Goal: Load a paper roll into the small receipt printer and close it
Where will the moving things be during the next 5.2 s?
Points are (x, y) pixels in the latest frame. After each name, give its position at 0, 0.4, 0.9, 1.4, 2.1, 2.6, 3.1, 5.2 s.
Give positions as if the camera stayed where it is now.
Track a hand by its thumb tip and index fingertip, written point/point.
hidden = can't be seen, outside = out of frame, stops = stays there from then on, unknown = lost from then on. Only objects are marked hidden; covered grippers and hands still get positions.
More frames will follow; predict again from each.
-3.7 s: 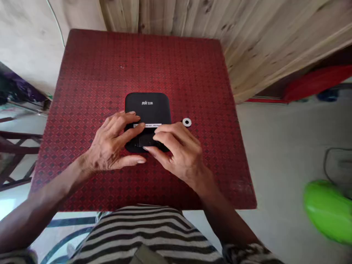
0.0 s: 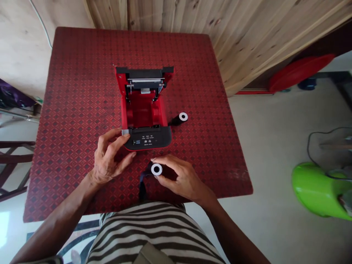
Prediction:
black paper roll with white end: (180, 119) (180, 119) (215, 119) (142, 115) (141, 115) (140, 119) hidden hidden
left hand: (134, 151)/(128, 135) (134, 151)/(128, 135) (133, 152)/(128, 134) (133, 153)/(128, 135) (133, 153)/(128, 135) (122, 125)/(104, 84) (136, 147)/(142, 115) (131, 158)/(119, 118)
right hand: (157, 173)/(151, 164) (187, 128)/(191, 116) (213, 128)/(197, 101) (147, 116)/(140, 115) (142, 117)/(137, 117) (146, 129)/(141, 132) (150, 140)/(141, 140) unknown

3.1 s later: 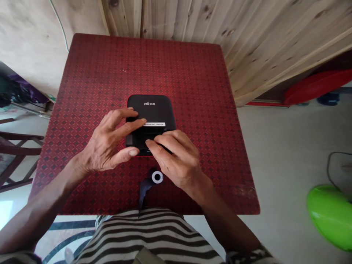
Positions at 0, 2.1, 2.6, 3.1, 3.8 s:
left hand: (138, 154)/(146, 121) (132, 163)/(125, 122) (138, 168)/(128, 128) (135, 160)/(131, 141) (134, 158)/(131, 142)

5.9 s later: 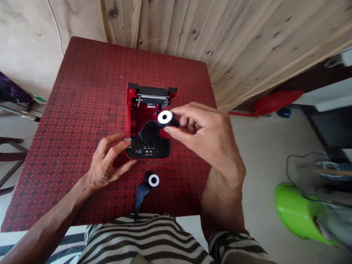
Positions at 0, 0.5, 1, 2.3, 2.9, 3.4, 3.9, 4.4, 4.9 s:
black paper roll with crumpled tail: (151, 180) (151, 180) (151, 180) (145, 125) (141, 128) stops
black paper roll with white end: (168, 120) (182, 124) stops
left hand: (133, 159)/(130, 141) (135, 159)/(134, 142) (136, 159)/(134, 140) (134, 161)/(131, 141) (141, 94)/(136, 64) (140, 148)/(150, 129) (146, 171)/(150, 135) (136, 160)/(135, 136) (132, 159)/(132, 145)
right hand: (166, 127)/(166, 117) (176, 127)/(180, 122) (157, 190)/(157, 173) (148, 126)/(142, 128) (149, 136)/(145, 140) (151, 147)/(146, 149) (150, 153)/(150, 150) (179, 149)/(176, 145) (165, 151)/(161, 143)

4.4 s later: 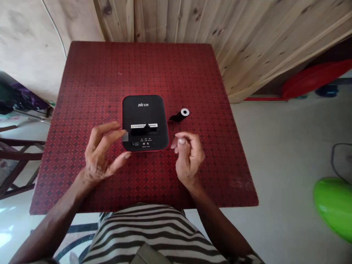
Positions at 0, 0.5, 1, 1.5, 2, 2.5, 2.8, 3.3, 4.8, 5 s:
black paper roll with crumpled tail: (142, 123) (142, 123) (142, 123) (142, 123) (142, 123) (142, 120) (143, 121) (158, 167) (149, 169) (149, 169)
black paper roll with white end: (182, 114) (182, 114) (182, 114) (182, 114) (182, 114) (182, 114) (182, 114) (182, 114) (145, 121) (142, 122)
left hand: (132, 152)/(129, 129) (132, 152)/(128, 138) (131, 151)/(126, 137) (131, 152)/(129, 137) (133, 151)/(127, 137) (134, 152)/(131, 136) stops
right hand: (176, 140)/(173, 136) (166, 144)/(160, 136) (166, 143)/(161, 135) (166, 143)/(161, 134) (169, 142)/(163, 134) (141, 118)/(140, 122) (142, 118)/(139, 119) (153, 171)/(153, 159) (152, 124)/(143, 123) (149, 121)/(143, 125)

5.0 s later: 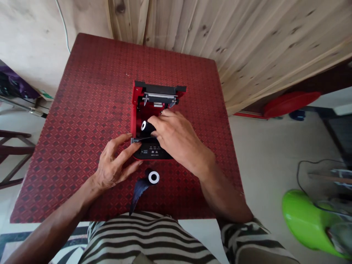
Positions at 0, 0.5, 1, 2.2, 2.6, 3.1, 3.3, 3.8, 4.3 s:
left hand: (138, 159)/(139, 144) (138, 159)/(139, 143) (138, 160)/(140, 143) (153, 95)/(151, 66) (150, 153)/(153, 122) (150, 168)/(157, 131) (151, 165)/(157, 131) (153, 169)/(128, 124) (151, 164)/(132, 125)
right hand: (157, 127)/(150, 130) (157, 126)/(150, 131) (157, 121)/(149, 126) (161, 137)/(154, 139) (163, 143)/(158, 142) (163, 149)/(160, 145) (167, 150)/(165, 143) (182, 146)/(160, 130) (183, 149)/(161, 130)

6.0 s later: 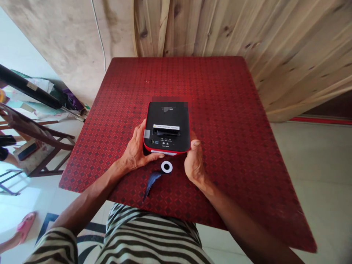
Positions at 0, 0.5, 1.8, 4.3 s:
left hand: (164, 158)/(149, 120) (163, 158)/(150, 121) (158, 156)/(145, 123) (151, 152)/(151, 133)

